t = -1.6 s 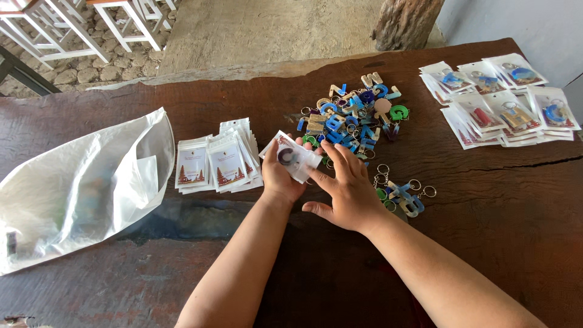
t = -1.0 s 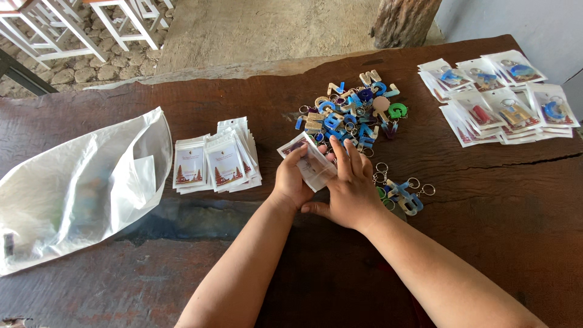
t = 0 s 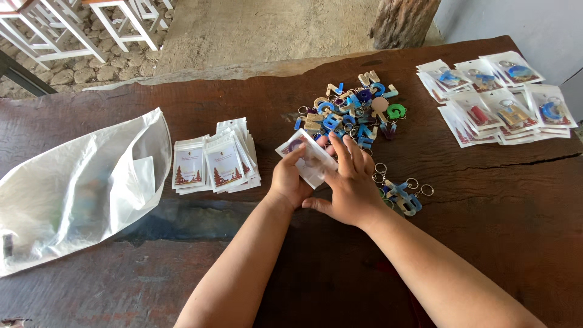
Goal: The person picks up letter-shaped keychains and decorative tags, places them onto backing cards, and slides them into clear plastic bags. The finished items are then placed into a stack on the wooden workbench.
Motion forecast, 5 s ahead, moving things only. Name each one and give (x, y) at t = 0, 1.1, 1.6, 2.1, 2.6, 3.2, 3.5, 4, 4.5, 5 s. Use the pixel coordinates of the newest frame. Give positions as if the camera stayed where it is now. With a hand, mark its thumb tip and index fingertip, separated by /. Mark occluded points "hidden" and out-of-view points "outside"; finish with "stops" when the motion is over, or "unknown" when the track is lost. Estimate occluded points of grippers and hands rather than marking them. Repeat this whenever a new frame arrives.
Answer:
small pouch with purple letter keychain: (307, 159) (324, 144) (332, 173) (325, 170) (327, 173) (328, 175) (332, 173) (336, 174) (338, 176) (329, 172)
left hand: (305, 144)/(322, 137) (316, 146)/(316, 142) (337, 162)/(333, 158) (335, 157)/(330, 160) (336, 159)/(331, 163) (332, 161)/(325, 164) (329, 156)/(326, 159) (327, 154)/(326, 157) (331, 157)/(328, 159) (324, 154)/(321, 157)
right hand: (302, 204)/(309, 158) (348, 153)/(357, 140) (347, 151)/(354, 147) (337, 159)/(337, 163) (338, 161)/(343, 168) (338, 158)/(340, 170) (341, 158)/(347, 169) (341, 155)/(343, 166) (336, 159)/(338, 164) (343, 154)/(344, 164)

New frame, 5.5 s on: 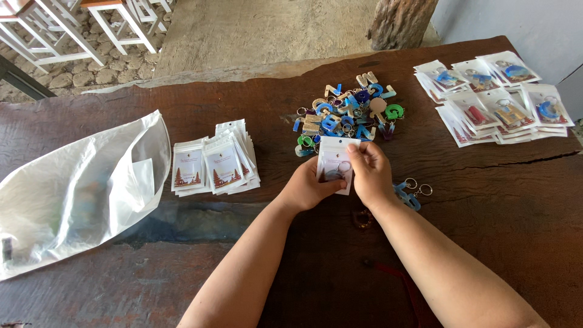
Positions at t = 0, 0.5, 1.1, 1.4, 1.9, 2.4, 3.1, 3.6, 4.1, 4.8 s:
small pouch with purple letter keychain: (336, 165) (350, 153) (351, 152) (330, 171) (330, 156) (381, 123) (578, 161) (574, 166) (578, 173) (578, 173)
small pouch with printed backing card: (223, 165) (223, 165) (223, 165) (223, 165) (223, 165) (223, 165) (223, 165) (223, 165) (223, 165) (229, 151)
left hand: (349, 185)/(340, 171) (347, 197)/(348, 172) (346, 189)/(344, 171) (320, 155)/(322, 161) (320, 152)/(321, 160) (323, 157)/(328, 144) (346, 183)/(349, 174) (347, 186)/(353, 178) (296, 158)/(294, 150) (239, 155)/(214, 132)
right hand: (350, 147)/(350, 157) (364, 132)/(360, 145) (369, 133)/(369, 143) (341, 153)/(341, 161) (318, 183)/(341, 166) (371, 148)/(388, 137) (558, 174)/(577, 171) (559, 172)/(577, 165) (378, 153)/(380, 150) (324, 170)/(326, 169)

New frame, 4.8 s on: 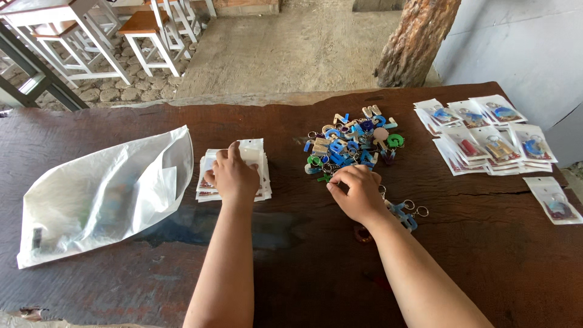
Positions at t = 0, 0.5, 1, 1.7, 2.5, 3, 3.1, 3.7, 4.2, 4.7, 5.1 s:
small pouch with printed backing card: (246, 164) (259, 154) (335, 176) (329, 169) (329, 170) (329, 166) (331, 163) (327, 168) (327, 163) (338, 160) (339, 164)
left hand: (254, 168)/(235, 146) (259, 157)/(255, 135) (338, 194)/(337, 177) outside outside (349, 196)/(351, 199) (320, 174)/(325, 170) (314, 171)/(301, 149) (329, 174)/(329, 156) (336, 180)/(338, 173) (332, 179)/(333, 174)
right hand: (331, 186)/(333, 185) (328, 190)/(328, 184) (341, 172)/(342, 173) (349, 166)/(350, 167) (348, 165)/(350, 166) (348, 167)/(351, 169) (349, 166)/(351, 169) (341, 170)/(344, 178) (340, 167)/(344, 179) (334, 171)/(346, 182) (331, 171)/(339, 184)

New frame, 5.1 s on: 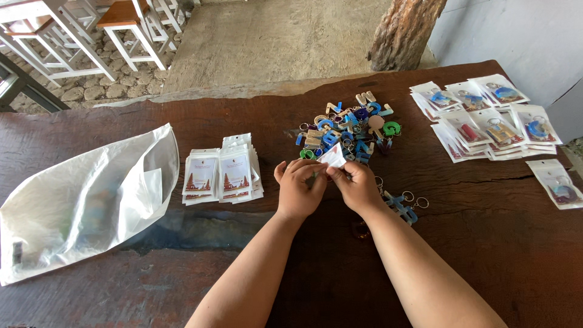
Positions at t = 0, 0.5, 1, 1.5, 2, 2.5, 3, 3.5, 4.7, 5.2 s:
small pouch with printed backing card: (332, 158) (330, 155) (326, 156) (325, 159) (331, 155) (297, 164) (288, 167) (287, 168) (289, 171) (292, 170)
left hand: (325, 174)/(327, 169) (326, 172)/(330, 168) (319, 171)/(318, 175) (318, 173)/(316, 174) (318, 164)/(315, 174) (273, 156)/(300, 140) (265, 157)/(289, 141) (261, 165)/(289, 146) (272, 157)/(294, 148) (275, 157)/(297, 148)
right hand: (325, 166)/(334, 178) (328, 166)/(334, 179) (324, 171)/(331, 179) (329, 171)/(328, 177) (338, 167)/(339, 173) (312, 180)/(315, 190) (308, 181)/(319, 187) (307, 176)/(311, 176) (312, 179)/(311, 185) (354, 160)/(367, 155)

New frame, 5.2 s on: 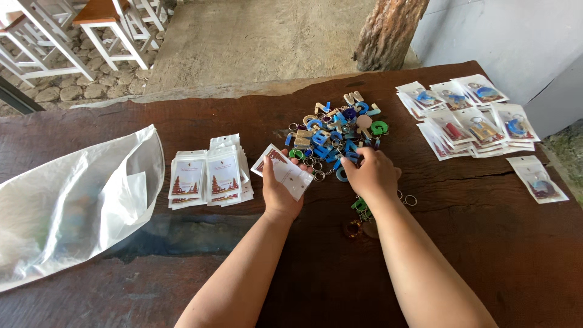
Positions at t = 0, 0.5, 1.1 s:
blue and wood letter keychain: (352, 149) (354, 163) (349, 152)

